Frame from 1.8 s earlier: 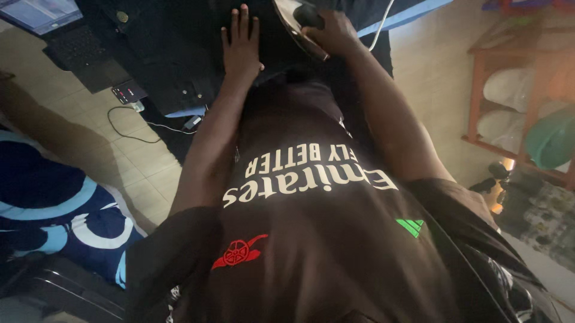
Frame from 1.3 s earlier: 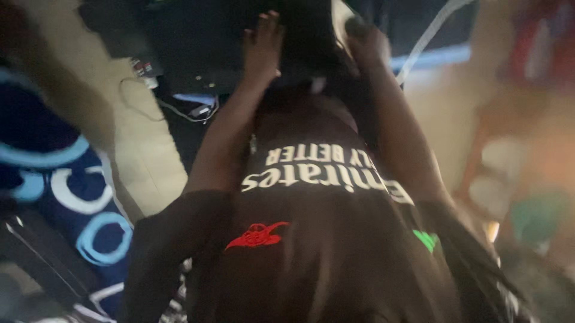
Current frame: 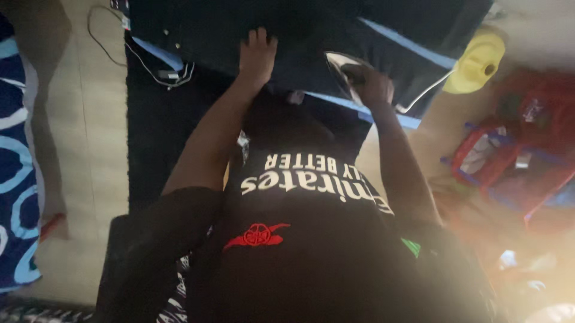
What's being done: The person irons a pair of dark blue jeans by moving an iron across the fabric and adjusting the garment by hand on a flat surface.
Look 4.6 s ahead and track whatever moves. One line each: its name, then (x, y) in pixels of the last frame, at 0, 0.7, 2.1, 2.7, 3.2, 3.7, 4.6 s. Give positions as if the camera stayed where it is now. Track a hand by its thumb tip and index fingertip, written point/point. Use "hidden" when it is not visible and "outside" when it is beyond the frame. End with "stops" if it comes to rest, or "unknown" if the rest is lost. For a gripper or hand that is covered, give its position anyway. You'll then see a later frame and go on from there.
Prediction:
white corded clothes iron: (350, 75) (350, 79) (370, 57) (373, 57) (348, 59) (341, 60) (324, 38)
dark blue jeans: (296, 43) (296, 43) (319, 44) (318, 38) (320, 55) (313, 49) (323, 63)
left hand: (266, 57)/(270, 34) (273, 66)/(276, 24) (262, 55)/(257, 40) (230, 42)/(231, 46) (236, 52)/(237, 57) (240, 50)/(236, 56) (244, 61)/(244, 64)
right hand: (350, 77)/(352, 67) (353, 81)/(353, 77) (372, 62)/(379, 51) (374, 56)/(385, 45) (352, 63)/(359, 48) (342, 70)/(347, 54) (319, 41)/(335, 26)

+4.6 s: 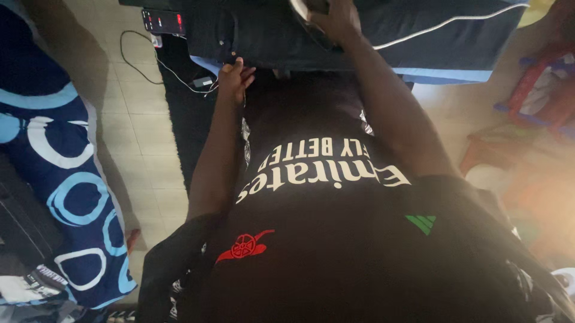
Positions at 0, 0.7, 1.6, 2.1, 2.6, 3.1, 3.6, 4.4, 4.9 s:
white corded clothes iron: (313, 13) hidden (291, 18) (295, 40) (304, 45) (305, 49) (311, 45) (312, 36) (311, 35)
dark blue jeans: (310, 43) (310, 42) (308, 56) (312, 12) (305, 18) (305, 12) (287, 18) (290, 4) (290, 4)
left hand: (240, 60)/(240, 63) (242, 71)/(243, 67) (246, 64)/(247, 71) (255, 63)/(256, 68) (256, 63)/(258, 72) (268, 66)/(269, 73) (265, 67)/(270, 74) (266, 52)/(263, 21) (265, 53)/(265, 10)

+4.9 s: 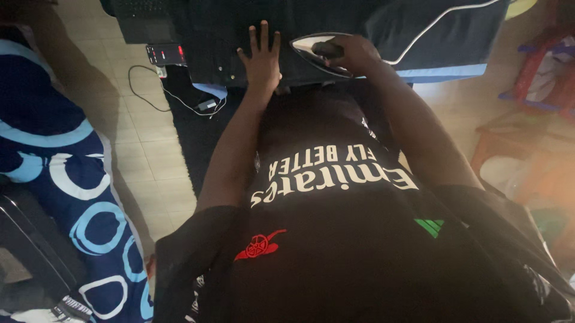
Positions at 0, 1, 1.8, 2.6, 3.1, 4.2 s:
white corded clothes iron: (323, 52) (316, 30) (340, 24) (342, 38) (357, 33) (355, 42)
left hand: (279, 73)/(277, 33) (281, 76)/(277, 34) (280, 76)/(277, 33) (280, 76)/(276, 33) (278, 73)/(274, 30) (296, 69)/(288, 38)
right hand: (327, 63)/(330, 41) (318, 43)/(324, 21) (339, 16)/(351, 7) (349, 42)/(357, 26) (362, 36)/(374, 24) (358, 44)/(366, 33)

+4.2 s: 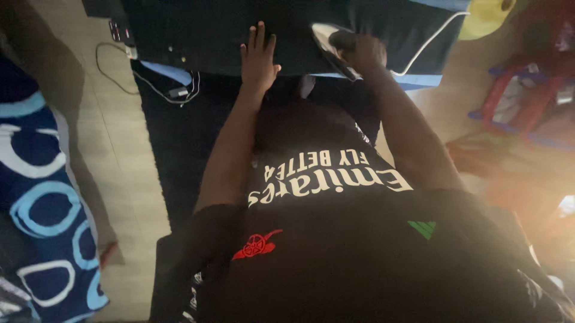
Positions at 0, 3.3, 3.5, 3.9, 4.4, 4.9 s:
white corded clothes iron: (338, 48) hidden (362, 39) (367, 46) (360, 34) (318, 47)
dark blue jeans: (292, 36) (292, 36) (292, 36) (284, 46) (275, 54) (248, 60)
left hand: (279, 66)/(273, 34) (284, 75)/(276, 39) (283, 72)/(275, 40) (237, 67)/(232, 70) (228, 72)/(231, 74) (240, 71)/(244, 71)

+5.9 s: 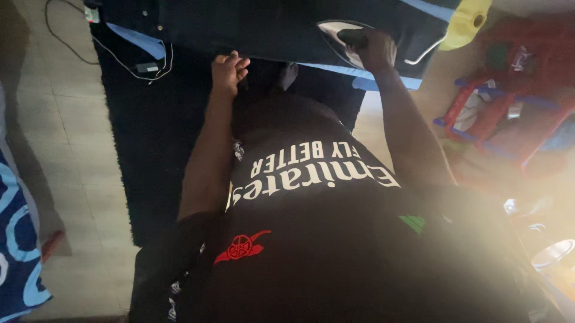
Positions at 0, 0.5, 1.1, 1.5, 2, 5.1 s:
white corded clothes iron: (347, 41) (340, 21) (303, 27) (305, 36) (291, 36) (291, 13)
dark blue jeans: (270, 29) (273, 31) (263, 31) (265, 31) (290, 12) (287, 47)
left hand: (235, 53)/(236, 56) (238, 57)/(240, 58) (224, 48)/(223, 55) (227, 42)/(226, 53) (232, 47)/(231, 53) (232, 52)/(232, 58)
right hand: (350, 48)/(354, 35) (338, 18)/(350, 8) (307, 38)/(308, 19) (306, 49)/(306, 29) (294, 47)/(294, 26) (296, 22)/outside

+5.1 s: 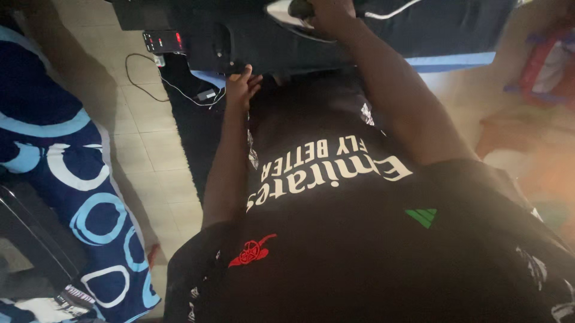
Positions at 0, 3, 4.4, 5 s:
white corded clothes iron: (298, 16) (326, 28) (328, 35) (346, 19)
dark blue jeans: (301, 49) (287, 43) (288, 33) (288, 33)
left hand: (249, 66)/(250, 72) (251, 68)/(253, 73) (277, 59)/(262, 21) (279, 56)/(252, 27)
right hand: (304, 24)/outside (338, 29)/(339, 22) (333, 48)/(334, 26) (349, 30)/(359, 17)

